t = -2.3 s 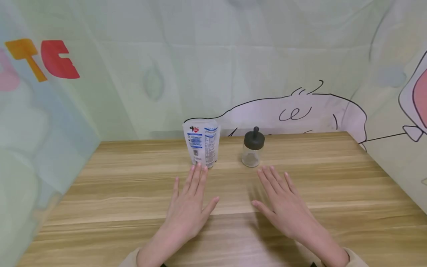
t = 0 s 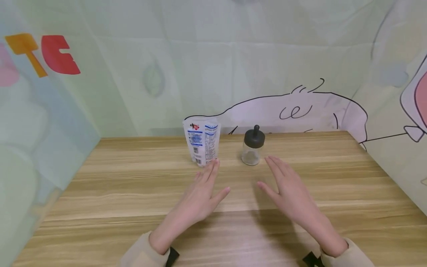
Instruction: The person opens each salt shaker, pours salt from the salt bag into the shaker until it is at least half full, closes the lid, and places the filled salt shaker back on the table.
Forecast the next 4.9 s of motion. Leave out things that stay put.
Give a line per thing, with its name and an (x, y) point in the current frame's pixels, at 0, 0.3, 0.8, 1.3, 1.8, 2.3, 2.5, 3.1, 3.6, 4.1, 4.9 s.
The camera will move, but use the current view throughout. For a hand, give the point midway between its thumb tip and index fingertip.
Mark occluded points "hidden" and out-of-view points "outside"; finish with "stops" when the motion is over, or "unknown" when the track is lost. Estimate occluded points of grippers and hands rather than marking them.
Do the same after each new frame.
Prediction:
left hand: (216, 173) (216, 172) (217, 173) (219, 171) (220, 168) (223, 165) (223, 164) (226, 161) stops
right hand: (254, 169) (256, 167) (257, 164) (258, 162) (260, 160) (260, 157) (260, 156) (260, 153) (259, 151) (261, 148) (259, 146)

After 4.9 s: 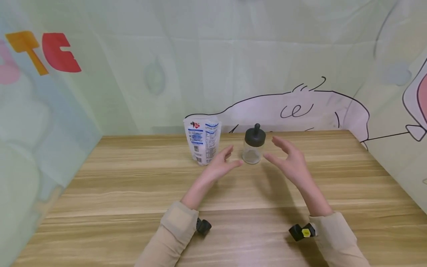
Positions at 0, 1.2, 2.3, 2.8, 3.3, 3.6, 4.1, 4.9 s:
right hand: (260, 144) (258, 141) (254, 140) stops

